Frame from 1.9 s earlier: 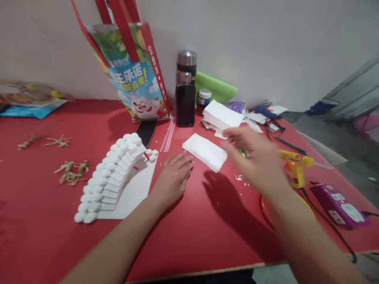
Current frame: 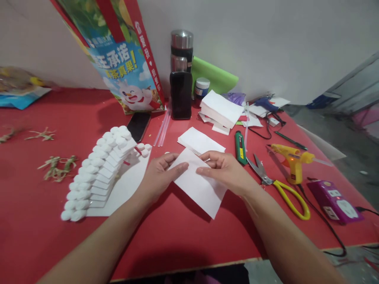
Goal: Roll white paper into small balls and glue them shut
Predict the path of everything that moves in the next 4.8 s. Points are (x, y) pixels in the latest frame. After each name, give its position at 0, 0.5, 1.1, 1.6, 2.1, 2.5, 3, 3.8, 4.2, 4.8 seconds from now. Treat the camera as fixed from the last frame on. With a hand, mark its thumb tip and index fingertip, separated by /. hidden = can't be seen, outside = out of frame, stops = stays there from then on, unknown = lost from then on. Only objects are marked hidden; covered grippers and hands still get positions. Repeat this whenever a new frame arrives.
white tissue paper sheet: (198, 182) (202, 178) (199, 183) (202, 182) (206, 179) (210, 184) (208, 185) (216, 195) (221, 192) (209, 181)
left hand: (190, 165)/(188, 161) (182, 162)/(187, 159) (190, 165)/(192, 163) (188, 165)/(190, 161) (185, 161)/(184, 163) (189, 167)/(190, 163) (191, 168)/(192, 166) (195, 175)/(193, 176) (193, 174)/(193, 178) (190, 176)/(193, 168)
right hand: (195, 171)/(196, 163) (204, 161)/(199, 157) (206, 168)/(194, 166) (198, 169)/(198, 165) (211, 164)/(206, 161) (225, 148)/(222, 148) (200, 176)/(189, 172) (188, 177)/(197, 188) (194, 175)/(199, 189) (198, 173)/(203, 183)

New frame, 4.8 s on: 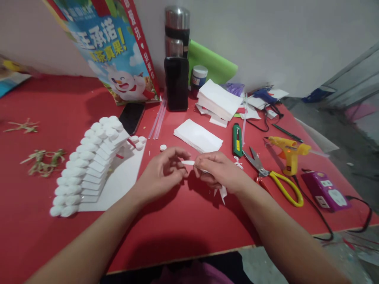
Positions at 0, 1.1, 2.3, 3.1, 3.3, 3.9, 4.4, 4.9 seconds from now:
white tissue paper sheet: (206, 173) (213, 182) (204, 182) (201, 187) (200, 186) (188, 160) (188, 160) (195, 188)
left hand: (186, 169)/(190, 161) (185, 172)/(192, 174) (183, 163)/(183, 168) (185, 161)/(189, 168) (186, 159)/(183, 163) (190, 160)/(190, 157) (185, 161)/(191, 159) (183, 163)/(192, 157)
right hand: (195, 166)/(200, 175) (193, 168)/(196, 172) (183, 161)/(192, 168) (184, 160)/(189, 168) (185, 161)/(186, 168) (192, 164)/(187, 164) (190, 160)/(190, 164) (190, 162)/(188, 167)

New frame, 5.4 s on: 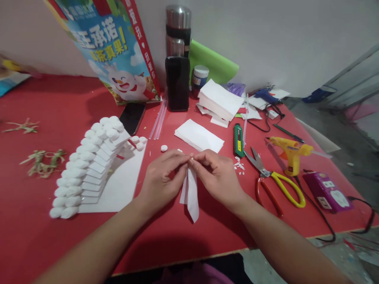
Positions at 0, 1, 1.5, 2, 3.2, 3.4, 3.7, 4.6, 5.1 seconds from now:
white tissue paper sheet: (190, 191) (209, 190) (204, 183) (204, 182) (204, 185) (202, 184) (201, 187) (189, 162) (207, 182)
left hand: (186, 163)/(196, 158) (192, 163)/(196, 160) (187, 157)/(191, 156) (188, 158)/(191, 154) (186, 161)/(192, 159) (184, 160)/(189, 160) (185, 160)/(190, 158) (190, 162)/(190, 163) (189, 160)/(189, 161)
right hand: (191, 161)/(191, 165) (192, 162)/(194, 166) (192, 152)/(188, 162) (189, 158)/(192, 162) (187, 160)/(193, 166) (185, 161)/(190, 166) (186, 160)/(189, 165) (190, 162)/(192, 167) (192, 152)/(187, 161)

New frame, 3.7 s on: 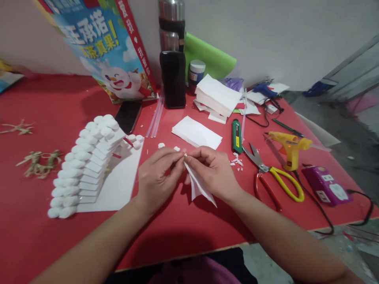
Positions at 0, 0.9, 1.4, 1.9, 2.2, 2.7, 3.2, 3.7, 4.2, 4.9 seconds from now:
white tissue paper sheet: (198, 184) (186, 159) (204, 179) (204, 181) (205, 185) (205, 184) (201, 185) (206, 180) (207, 183) (210, 182)
left hand: (181, 158)/(186, 156) (186, 160)/(186, 160) (185, 157)/(185, 159) (183, 157)/(184, 159) (185, 158)/(184, 160) (182, 158)/(187, 159) (181, 160)/(187, 158) (185, 161)/(193, 159) (188, 163)/(188, 165) (187, 163)/(189, 163)
right hand: (182, 157)/(185, 162) (187, 159)/(189, 165) (187, 149)/(184, 159) (187, 162)/(189, 161) (184, 159)/(191, 163) (185, 159)/(188, 163) (185, 157)/(186, 161) (187, 160)/(188, 163) (188, 161)/(190, 164) (189, 142)/(180, 170)

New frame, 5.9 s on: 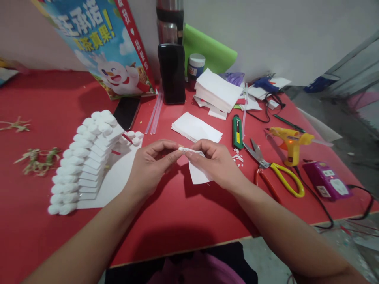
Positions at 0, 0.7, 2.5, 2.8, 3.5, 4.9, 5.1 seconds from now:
white tissue paper sheet: (197, 170) (202, 183) (200, 165) (202, 168) (206, 169) (185, 165) (185, 164)
left hand: (183, 152)/(179, 150) (189, 168)/(185, 160) (187, 154)/(178, 152) (186, 157)/(180, 154) (186, 158)/(184, 157) (191, 170)/(180, 165) (191, 170)/(179, 164)
right hand: (183, 152)/(189, 158) (190, 165)/(189, 172) unknown

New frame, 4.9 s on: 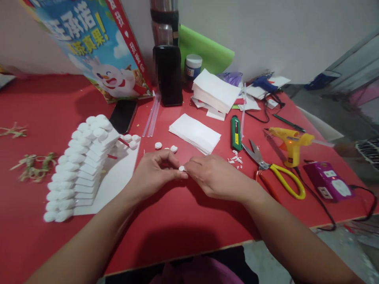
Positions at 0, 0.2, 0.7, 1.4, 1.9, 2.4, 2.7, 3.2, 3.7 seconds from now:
white tissue paper sheet: (182, 169) (182, 168) (185, 161) (183, 156) (180, 159) (181, 166) (183, 167) (182, 156) (198, 171)
left hand: (188, 174)/(177, 169) (189, 174)/(177, 168) (186, 165)/(183, 165) (180, 157)/(182, 157) (183, 160)/(182, 158) (188, 171)/(175, 168) (189, 172)/(177, 170) (183, 158)/(187, 158) (183, 159)/(187, 159)
right hand: (191, 173)/(191, 179) (188, 172)/(190, 181) (186, 165)/(188, 171) (184, 157)/(186, 165) (186, 165)/(184, 171) (187, 170)/(185, 177) (184, 169)/(188, 179) (184, 155)/(186, 168) (186, 152)/(183, 165)

